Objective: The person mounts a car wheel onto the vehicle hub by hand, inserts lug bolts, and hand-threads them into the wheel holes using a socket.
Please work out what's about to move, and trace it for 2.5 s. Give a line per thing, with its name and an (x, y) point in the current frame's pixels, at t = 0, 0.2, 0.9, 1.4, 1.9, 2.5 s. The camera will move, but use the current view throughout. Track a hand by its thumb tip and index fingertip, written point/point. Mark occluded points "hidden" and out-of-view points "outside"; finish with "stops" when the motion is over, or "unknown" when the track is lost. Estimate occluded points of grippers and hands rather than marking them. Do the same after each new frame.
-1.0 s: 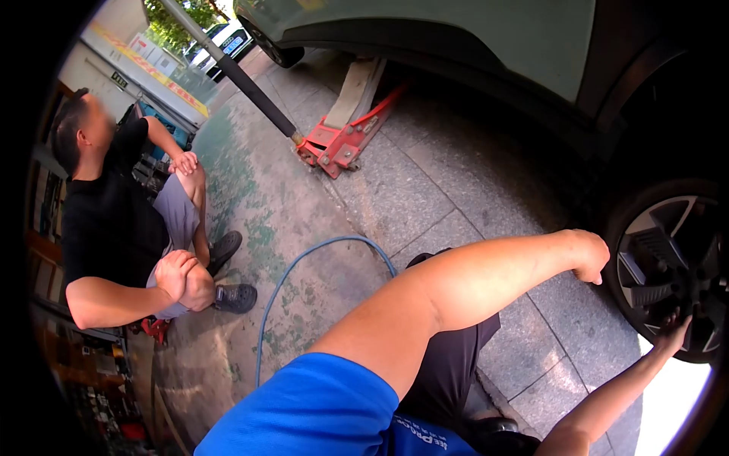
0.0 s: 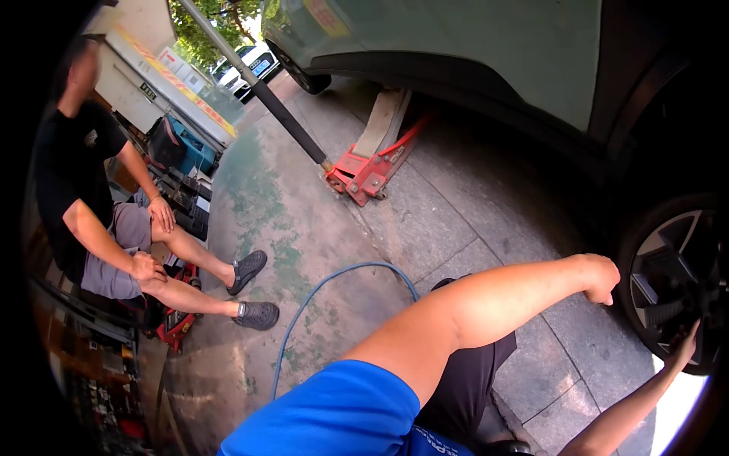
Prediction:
dark metal socket: hidden hidden (694, 328) (646, 257) (635, 244) (622, 216)
silver pneumatic impact wrench: hidden hidden hidden outside outside (631, 399)
left hand: (606, 305)/(600, 290) (608, 307)/(602, 292) (622, 318)/(626, 294) (663, 226)/(658, 240) (641, 207)/(644, 225) (621, 180)/(626, 196)
right hand: (695, 321)/(687, 324) (693, 321)/(698, 324) (691, 333)/(680, 332) (590, 409)/(597, 414) outside (624, 438)/(637, 422)

